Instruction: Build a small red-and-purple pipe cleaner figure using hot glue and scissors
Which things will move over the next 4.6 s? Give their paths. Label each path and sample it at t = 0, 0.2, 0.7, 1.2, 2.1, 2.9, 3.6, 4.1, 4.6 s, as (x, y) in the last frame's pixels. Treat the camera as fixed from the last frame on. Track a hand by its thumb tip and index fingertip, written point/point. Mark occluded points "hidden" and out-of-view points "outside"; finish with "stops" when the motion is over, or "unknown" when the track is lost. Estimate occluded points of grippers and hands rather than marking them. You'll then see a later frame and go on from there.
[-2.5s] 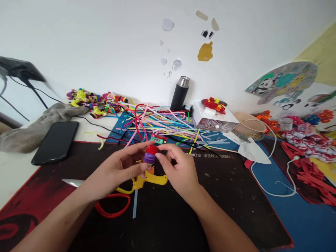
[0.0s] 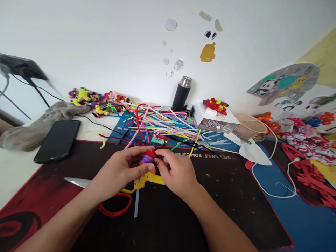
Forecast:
left hand: (158, 166)/(156, 151) (158, 166)/(156, 150) (160, 167)/(156, 151) (157, 165)/(155, 146) (151, 156)/(154, 150) (150, 153)/(149, 151) (150, 153)/(151, 149) (151, 160)/(154, 151) (152, 163)/(152, 163)
right hand: (156, 157)/(154, 153) (157, 156)/(153, 155) (158, 156)/(153, 153) (158, 155)/(155, 154) (152, 156)/(155, 167) (148, 158)/(150, 164) (142, 164)/(147, 166) (142, 166)/(155, 174) (140, 169)/(156, 176)

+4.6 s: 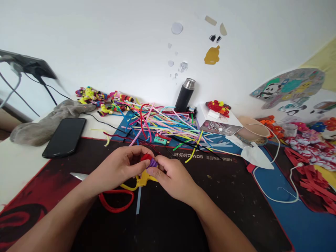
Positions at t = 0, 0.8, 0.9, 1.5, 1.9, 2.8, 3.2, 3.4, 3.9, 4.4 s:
red-and-purple pipe cleaner figure: (150, 160) (150, 160) (150, 159) (151, 161) (152, 158) (156, 160) (152, 174) (152, 169) (154, 154) (155, 152)
left hand: (155, 162)/(154, 161) (156, 161)/(150, 159) (156, 161)/(150, 158) (151, 169)/(152, 159) (153, 161)/(155, 155) (150, 168)/(154, 154) unknown
right hand: (143, 167)/(158, 175) (144, 167)/(151, 173) (145, 167)/(151, 173) (150, 164)/(153, 173) (154, 158)/(155, 170) (154, 156)/(151, 170) (148, 180)/(147, 178) (146, 179)/(147, 173) (153, 155)/(151, 168) (157, 149)/(157, 164)

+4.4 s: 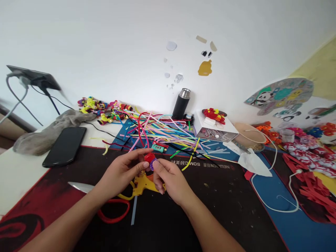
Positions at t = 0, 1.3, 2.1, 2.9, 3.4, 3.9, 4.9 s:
red-and-purple pipe cleaner figure: (151, 161) (153, 159) (153, 161) (153, 160) (153, 160) (154, 158) (162, 152)
small cup wrapped in yellow pipe cleaner: hidden outside outside outside outside (55, 175) (140, 142)
left hand: (151, 161)/(154, 152) (147, 161)/(154, 152) (148, 163)/(155, 155) (141, 159)/(146, 146) (37, 184)/outside unknown
right hand: (152, 158)/(153, 173) (153, 159)/(150, 173) (149, 160)/(150, 176) (152, 160)/(152, 172) (151, 162)/(151, 173) (154, 160)/(150, 169) (162, 152)/(157, 162)

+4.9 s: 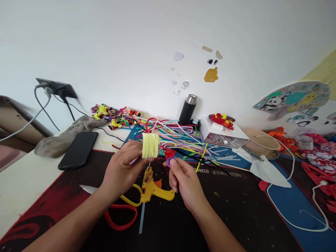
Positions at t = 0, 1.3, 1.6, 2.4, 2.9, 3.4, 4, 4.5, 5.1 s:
red-and-purple pipe cleaner figure: (170, 157) (168, 158) (169, 158) (168, 158) (173, 155) (178, 153) (180, 154) (178, 158) (172, 164)
small cup wrapped in yellow pipe cleaner: (151, 146) (147, 146) (150, 145) (154, 146) (158, 149) (165, 155) (165, 157) (166, 160) (159, 167)
left hand: (151, 155)/(155, 158) (147, 145)/(148, 143) (153, 151)/(152, 144) (151, 154)/(149, 154) (157, 157)/(151, 155) (151, 160)/(154, 165) (158, 166)/(157, 168) (163, 171)/(160, 166) (150, 152)/(156, 149)
right hand: (170, 157)/(164, 167) (168, 158)/(162, 168) (169, 158)/(162, 168) (168, 159)/(161, 167) (173, 156)/(166, 163) (178, 153)/(169, 156) (181, 153)/(168, 155) (181, 160)/(168, 166) (169, 174)/(163, 174)

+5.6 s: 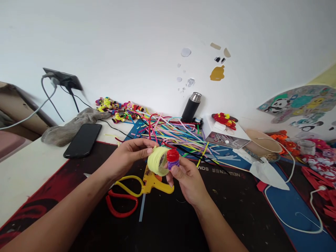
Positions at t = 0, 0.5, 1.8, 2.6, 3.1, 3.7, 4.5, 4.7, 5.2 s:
red-and-purple pipe cleaner figure: (173, 159) (169, 159) (173, 152) (172, 153) (172, 153) (172, 154) (168, 154) (167, 156) (162, 159)
small cup wrapped in yellow pipe cleaner: (159, 161) (156, 159) (144, 130) (146, 131) (139, 129) (110, 116) (127, 125) stops
left hand: (157, 150)/(156, 147) (160, 154)/(153, 160) (142, 139)/(148, 139) (141, 140)/(150, 142) (133, 128)/(129, 125) (105, 122)/(107, 117) (131, 129)/(134, 125) (152, 145)/(154, 138) (162, 161)/(167, 152)
right hand: (170, 166)/(163, 167) (163, 165)/(159, 162) (170, 155)/(164, 158) (168, 156)/(162, 159) (168, 157)/(162, 159) (169, 157)/(162, 159) (165, 159)/(159, 161) (164, 159)/(159, 162) (159, 164)/(156, 172)

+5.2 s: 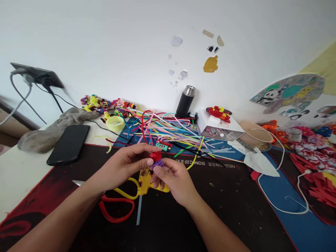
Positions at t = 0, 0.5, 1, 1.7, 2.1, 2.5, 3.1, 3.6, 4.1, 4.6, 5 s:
left hand: (157, 162)/(161, 151) (158, 157)/(154, 156) (144, 141)/(139, 151) (155, 154)/(157, 140) (155, 159)/(164, 147) (154, 160)/(165, 147) (155, 161)/(163, 151) (154, 160)/(160, 151) (148, 157)/(158, 155) (153, 160)/(160, 151) (152, 160)/(159, 152)
right hand: (153, 165)/(152, 172) (146, 170)/(152, 174) (154, 162)/(152, 171) (167, 154)/(156, 172) (165, 154)/(155, 174) (165, 154)/(155, 174) (164, 156)/(156, 176) (163, 156)/(154, 174) (157, 160)/(151, 178) (160, 157)/(155, 173) (159, 159)/(156, 175)

